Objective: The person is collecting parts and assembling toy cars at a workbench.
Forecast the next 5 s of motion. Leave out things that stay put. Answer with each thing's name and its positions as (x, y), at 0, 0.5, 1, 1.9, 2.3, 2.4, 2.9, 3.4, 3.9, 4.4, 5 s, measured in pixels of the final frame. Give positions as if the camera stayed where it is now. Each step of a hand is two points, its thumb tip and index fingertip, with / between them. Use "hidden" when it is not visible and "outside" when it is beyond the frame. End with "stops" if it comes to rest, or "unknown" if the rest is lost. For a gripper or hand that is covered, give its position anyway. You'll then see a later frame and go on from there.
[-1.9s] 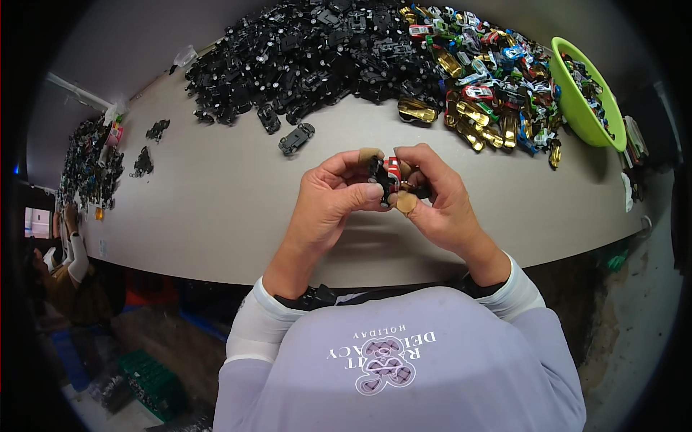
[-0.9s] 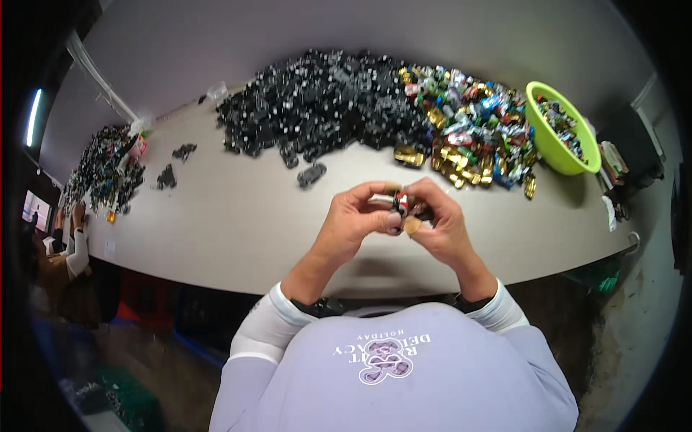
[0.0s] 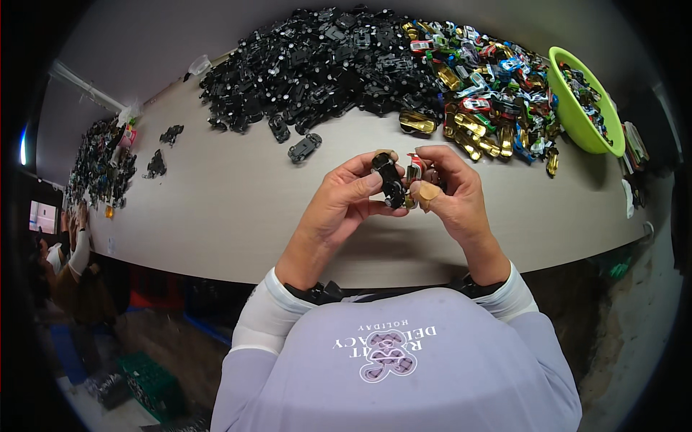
red and white toy car shell: (415, 170) (387, 181) (398, 196) (358, 182) (341, 183) (343, 174) (349, 177) (340, 183) (337, 171) (368, 177) (359, 163)
black toy car chassis: (388, 180) (372, 184) (391, 202) hidden hidden hidden hidden hidden hidden hidden hidden
green plastic crate with black parts: hidden hidden hidden hidden (510, 219) (510, 219) (523, 253) (496, 298) (478, 381) (457, 398) (442, 394)
left hand: (379, 173)/(392, 154) (383, 194)/(389, 170) (397, 184)/(401, 174) (363, 165)/(364, 149) (368, 170)/(366, 150) (344, 163)/(349, 145) (355, 164)/(356, 147) (345, 166)/(353, 154) (344, 157)/(353, 145) (374, 178)/(379, 165) (385, 149)/(389, 143)
right hand: (415, 183)/(415, 155) (392, 199)/(392, 176) (475, 231)/(481, 224) (411, 193)/(410, 195) (530, 223)/(533, 220) (530, 263)/(533, 260) (486, 279)/(489, 279) (457, 365)/(458, 365) (438, 370)/(438, 373) (418, 390)/(420, 395) (443, 383)/(446, 381)

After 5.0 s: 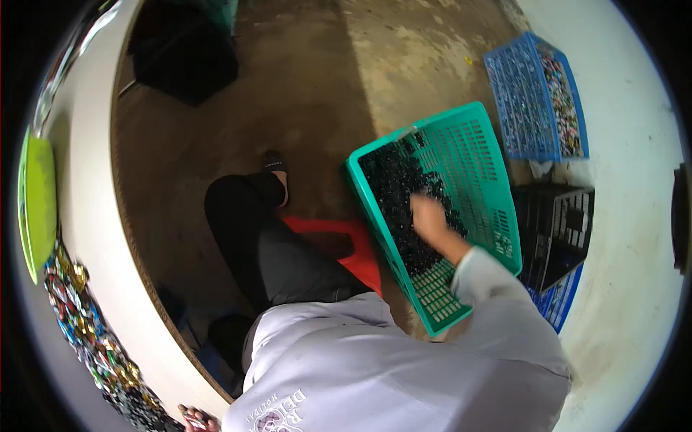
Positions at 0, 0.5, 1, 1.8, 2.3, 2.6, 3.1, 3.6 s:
red and white toy car shell: (196, 421) (192, 415) (187, 408) (195, 407) (199, 414) (196, 416) (179, 418) (178, 416)
green plastic crate with black parts: (435, 211) (453, 212) (451, 305) hidden hidden hidden hidden hidden
left hand: (178, 412)/(173, 395) (125, 307)/(130, 287) (163, 385)/(159, 366) (185, 415)/(180, 399) (199, 413)/(198, 411) (202, 417)/(193, 414) (186, 425)/(173, 415) (181, 427)/(168, 411)
right hand: (418, 213)/(416, 206) (435, 140)/(431, 136) (458, 299)/(457, 297) (167, 306)/(170, 304) (207, 408)/(198, 400) (204, 420)/(195, 407) (185, 418)/(176, 415) (176, 412)/(166, 407)

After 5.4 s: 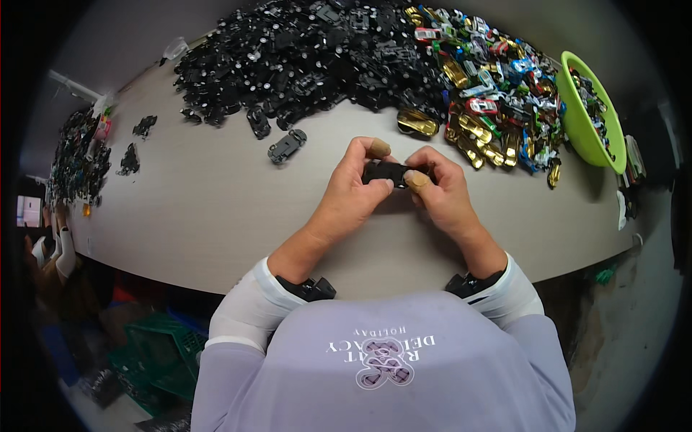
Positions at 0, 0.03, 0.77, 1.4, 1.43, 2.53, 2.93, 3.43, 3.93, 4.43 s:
black toy car chassis: (386, 174) (387, 171) (390, 201) (188, 279) (181, 285) hidden hidden hidden hidden hidden
gold toy car shell: (417, 123) (417, 123) (417, 123) (417, 123) (417, 123) (417, 123) (417, 123) (410, 141) (389, 159) (356, 177)
left hand: (392, 183)/(390, 157) (390, 179)/(386, 154) (388, 211)/(397, 164) (210, 278)/(208, 258) (196, 288)/(192, 271) (286, 277)/(281, 264) (277, 276)/(275, 269) (161, 278)/(157, 269) (374, 171)/(367, 144) (348, 185)/(348, 157)
right hand: (406, 178)/(406, 173) (406, 177)/(406, 173) (403, 198)/(403, 192) (388, 187)/(385, 189) (389, 186)/(386, 189) (428, 165)/(427, 163) (429, 147)/(427, 139) (419, 158)/(419, 134) (403, 184)/(390, 156) (400, 177)/(404, 156)

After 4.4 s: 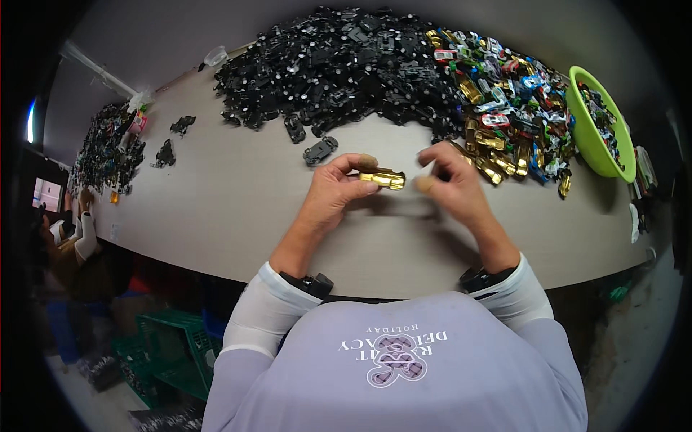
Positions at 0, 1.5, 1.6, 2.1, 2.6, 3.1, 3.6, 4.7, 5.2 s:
black toy car chassis: (320, 151) (366, 183) (364, 182) (386, 169) (383, 175) (386, 182) (384, 170) (398, 182) (397, 186)
gold toy car shell: (383, 179) hidden hidden (405, 184) (402, 182) (401, 190) (409, 180) hidden hidden
white and purple toy car shell: hidden (425, 197) (419, 190) (406, 166) (409, 166) (404, 176) (420, 162) (405, 177) (403, 179)
left hand: (375, 186)/(376, 162) (360, 165)/(366, 166) (360, 166)/(366, 164) (376, 170)/(376, 161) (374, 170)/(374, 158) (382, 180)/(384, 163) (379, 172)/(381, 144) (395, 185)/(405, 168) (392, 185)/(402, 170)
right hand: (422, 181)/(425, 163) (440, 199)/(431, 194) (433, 197)/(427, 189) (408, 177)/(398, 168) (414, 175)/(397, 166) (409, 185)/(399, 167) (413, 181)/(421, 147) (409, 188)/(408, 171) (407, 191)/(406, 173)

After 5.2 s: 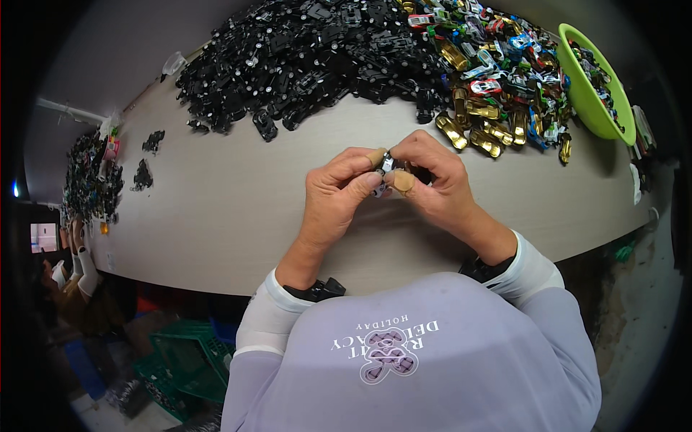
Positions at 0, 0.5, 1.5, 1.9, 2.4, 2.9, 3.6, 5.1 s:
black toy car chassis: (382, 175) (384, 177) (377, 190) (379, 189) (380, 186) (377, 190) (379, 197) hidden
white and purple toy car shell: (387, 167) (392, 169) (386, 180) (386, 181) (383, 179) (380, 179) (381, 191) hidden
left hand: (376, 175)/(385, 156) (381, 178)/(386, 152) (390, 193)/(393, 178) (393, 195)/(393, 182) (392, 191)/(392, 174) (386, 181)/(391, 169) (391, 204)/(392, 197) (266, 130)/(256, 111)
right hand: (394, 180)/(389, 160) (391, 182)/(395, 161) (412, 190)/(408, 192) (406, 190)/(405, 191) (405, 185)/(399, 175) (418, 177)/(415, 181) (400, 195)/(397, 193) (419, 167)/(414, 155)

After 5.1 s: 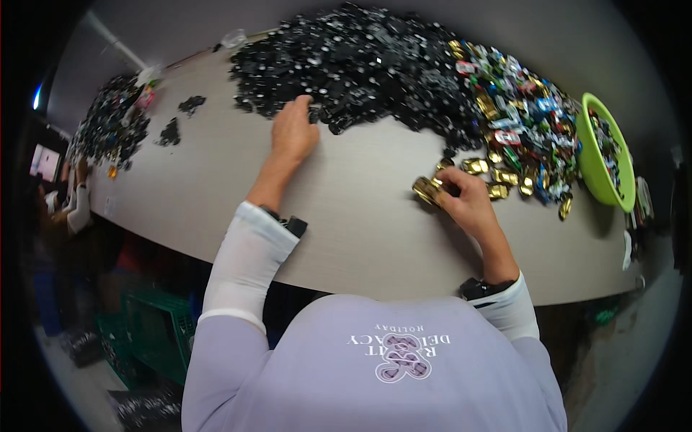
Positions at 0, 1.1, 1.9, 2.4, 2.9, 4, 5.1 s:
gold toy car shell: (430, 191) (431, 189) (440, 187) (441, 180) (428, 184) (412, 186) (435, 182)
black toy car chassis: (308, 112) (417, 175) (416, 176) (412, 184) (417, 181) (401, 172) (414, 180)
left hand: (312, 125)/(309, 106) (422, 187)/(418, 150) (410, 183)/(417, 154) (400, 194)/(413, 165) (418, 196)/(418, 161) (387, 180)/(391, 157) (410, 175)/(416, 161)
right hand: (440, 193)/(438, 182) (440, 181)/(431, 186) (441, 188)/(442, 164) (442, 185)/(440, 163) (441, 181)/(428, 167) (409, 193)/(418, 167) (432, 191)/(438, 161)

